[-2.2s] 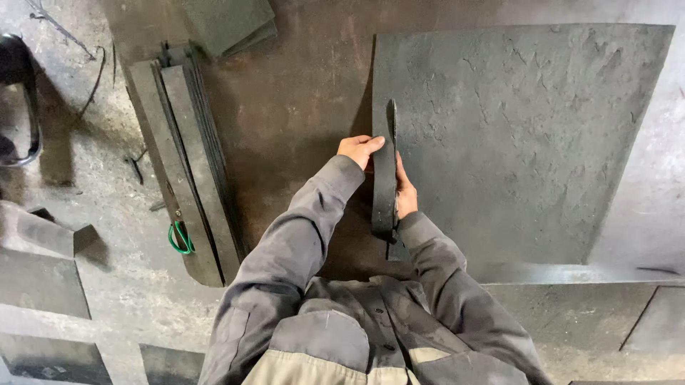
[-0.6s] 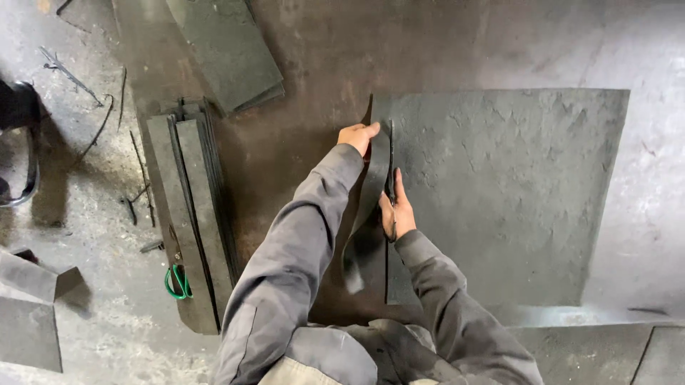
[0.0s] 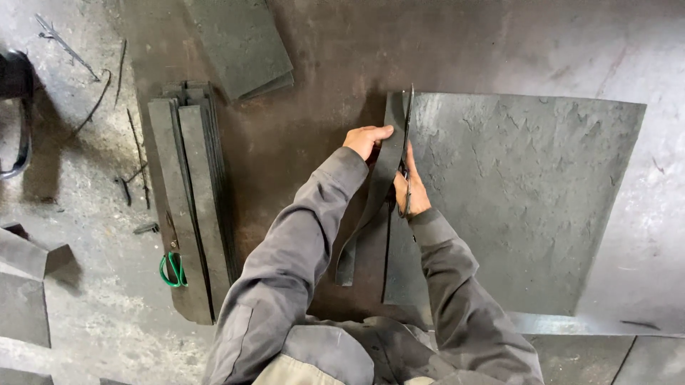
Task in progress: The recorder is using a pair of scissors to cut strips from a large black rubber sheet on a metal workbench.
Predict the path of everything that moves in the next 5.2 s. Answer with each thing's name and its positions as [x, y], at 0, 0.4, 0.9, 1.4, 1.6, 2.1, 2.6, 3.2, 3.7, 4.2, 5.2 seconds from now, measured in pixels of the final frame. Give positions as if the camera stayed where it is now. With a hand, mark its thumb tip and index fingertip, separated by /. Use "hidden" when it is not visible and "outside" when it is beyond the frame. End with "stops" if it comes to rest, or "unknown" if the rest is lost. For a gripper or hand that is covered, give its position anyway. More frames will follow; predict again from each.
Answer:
large metal shears: [407, 155] [409, 150] [406, 152] [362, 298] outside [107, 362] [125, 193] [157, 137] [267, 180] [495, 264] [494, 236]
large black rubber sheet: [505, 203] [511, 201] [419, 215] [419, 215] [419, 215] [419, 215] [419, 215] [419, 215] [419, 215] [419, 215] [480, 188]
black rubber strip: [375, 192] [374, 191] [367, 208] [352, 297] [329, 320] [266, 265] [229, 218] [231, 225] [221, 230] stops
left hand: [389, 128]/[387, 138] [393, 129]/[393, 136] [369, 144]/[373, 143] [300, 365]/[311, 341] outside/[293, 365] [258, 335]/[259, 325] [241, 313]/[231, 302] [239, 322]/[232, 311] [229, 334]/[215, 327] [310, 242]/[314, 237] [374, 204]/[366, 208]
right hand: [393, 168]/[408, 139] [399, 163]/[408, 136] [399, 173]/[408, 157] [337, 327]/[360, 274] outside/[301, 358] [155, 355]/[97, 351] [143, 217]/[120, 185] [174, 166]/[161, 137] [261, 200]/[268, 178] [469, 262]/[496, 268] [467, 242]/[476, 246]

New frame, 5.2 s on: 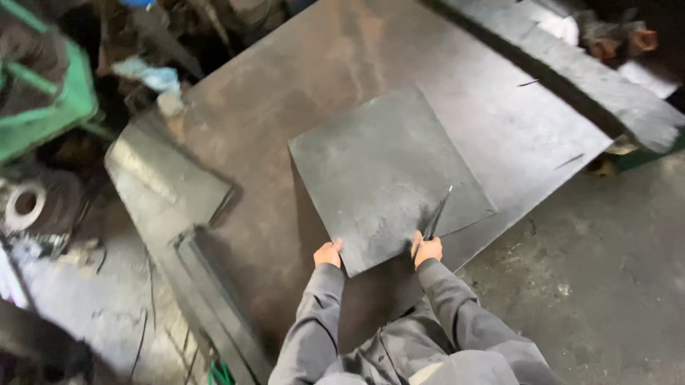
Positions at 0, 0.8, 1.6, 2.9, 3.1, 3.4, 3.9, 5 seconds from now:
large metal shears: [435, 219] [391, 266] [359, 223] [356, 223] [357, 225] [360, 229] [354, 214] [346, 205]
large black rubber sheet: [387, 176] [374, 143] [375, 136] [369, 131] stops
left hand: [340, 240]/[338, 248] [347, 236]/[340, 241] [341, 211]/[343, 212] [341, 209]/[343, 211] [342, 210]/[344, 212] [343, 205]/[344, 207] [340, 213]/[343, 217] [336, 210]/[340, 214]
right hand: [418, 232]/[430, 237] [394, 276]/[395, 266] [361, 234]/[359, 226] [357, 236]/[357, 229] [357, 240]/[356, 233] [360, 245]/[360, 238] [353, 229]/[355, 212] [347, 223]/[346, 206]

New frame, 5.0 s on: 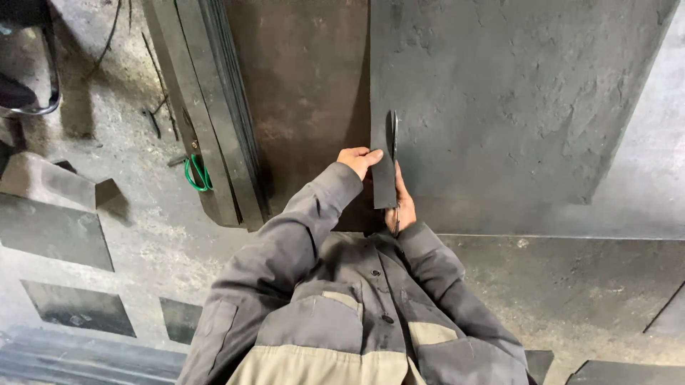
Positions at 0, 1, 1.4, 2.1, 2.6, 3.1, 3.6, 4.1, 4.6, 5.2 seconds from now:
large metal shears: [395, 160] [409, 147] [408, 138] [415, 141] [409, 125] [400, 140] [411, 112] [399, 116] [414, 91] [403, 94]
large black rubber sheet: [503, 94] [518, 79] [524, 78] [529, 74] [528, 71] [523, 73] [533, 81] [529, 71] [543, 84] [546, 75]
black rubber strip: hidden hidden hidden [398, 177] [396, 158] [388, 145] [396, 142] [385, 136] [398, 136] [384, 127]
left hand: [379, 151]/[382, 155] [391, 138]/[394, 142] [394, 142]/[396, 147] [400, 124]/[398, 133] [396, 125]/[397, 133] [394, 84]/[396, 96] [398, 94]/[399, 103] [392, 85]/[394, 94] [398, 68]/[398, 78] [395, 55]/[393, 61]
right hand: [384, 188]/[395, 161] [396, 180]/[409, 149] [390, 176]/[408, 144] [391, 175]/[415, 141] [389, 158]/[411, 128] [384, 165]/[403, 136] [387, 141]/[407, 106] [387, 139]/[405, 111] [395, 117]/[413, 84] [390, 111]/[409, 83]

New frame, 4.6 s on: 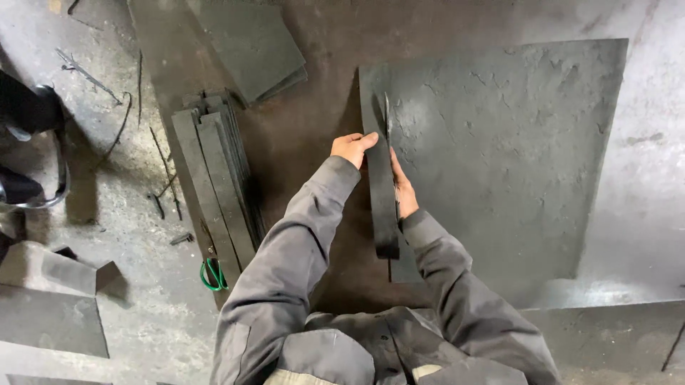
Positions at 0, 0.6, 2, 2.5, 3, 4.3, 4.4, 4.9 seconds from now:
large metal shears: [391, 153] [382, 156] hidden hidden [622, 195] [337, 24] [332, 20] [329, 34]
large black rubber sheet: [492, 163] [490, 161] [440, 156] stops
black rubber strip: [383, 192] [368, 186] hidden hidden hidden [353, 111] [354, 113] [352, 138]
left hand: [374, 134]/[376, 141] [369, 124]/[369, 128] unknown

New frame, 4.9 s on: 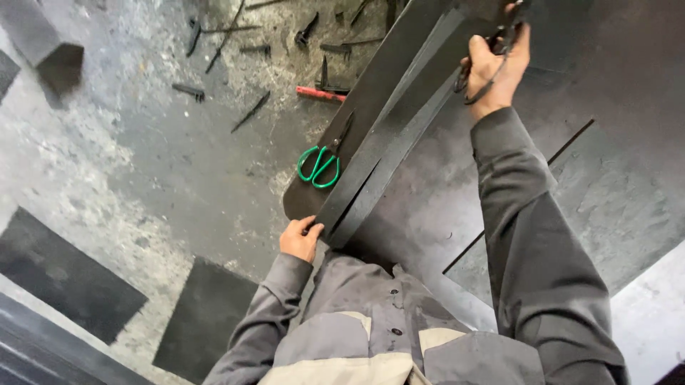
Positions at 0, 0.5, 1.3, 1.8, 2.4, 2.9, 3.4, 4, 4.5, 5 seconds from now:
large metal shears: [507, 30] [495, 65] [488, 264] [492, 255] [506, 233] [505, 231] [499, 227] [499, 224] [499, 217] [494, 219]
large black rubber sheet: [583, 219] [583, 219] [583, 219] outside outside outside outside outside outside outside
black rubber strip: [394, 120] [362, 133] [445, 69] stops
left hand: [319, 228]/[312, 219] [295, 234]/[285, 225] [461, 207]/[448, 198] [479, 193]/[467, 190] [496, 192]/[485, 189] [491, 191]/[474, 185] [487, 193]/[476, 190] [494, 194]/[487, 195] [489, 196]/[483, 198] [498, 184]/[490, 186]
right hand: [477, 37]/[505, 10] [469, 77]/[497, 62] [483, 274]/[485, 260] [490, 270]/[489, 253] [501, 246]/[501, 229] [502, 243]/[500, 227] [493, 240]/[493, 228] [491, 235]/[499, 219] [489, 231]/[501, 216] [483, 230]/[494, 215]

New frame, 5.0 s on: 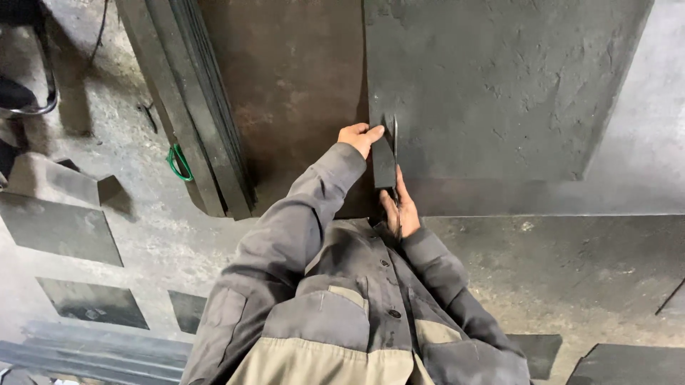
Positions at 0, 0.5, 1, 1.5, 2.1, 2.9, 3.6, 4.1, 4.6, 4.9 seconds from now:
large metal shears: [396, 171] [395, 151] [394, 164] [404, 145] [399, 147] [413, 129] [419, 125] [417, 104] [412, 110] [418, 104]
large black rubber sheet: [495, 83] [494, 75] [498, 73] [512, 75] [512, 69] [526, 67] [529, 72] [538, 56] [531, 67] [528, 78]
left hand: [380, 128]/[381, 132] [381, 137]/[382, 140] [382, 125]/[386, 131] [390, 139]/[393, 142] [388, 130]/[392, 135] [401, 124]/[404, 127] [406, 94]/[406, 102] [404, 91]/[405, 101] [402, 61]/[403, 73] [402, 67]/[404, 75]
right hand: [383, 193]/[396, 165] [383, 176]/[396, 148] [390, 192]/[400, 161] [387, 179]/[401, 144] [385, 173]/[404, 142] [394, 161]/[411, 130] [401, 152]/[419, 119] [394, 137]/[414, 103] [394, 138]/[413, 107] [402, 131]/[423, 96]

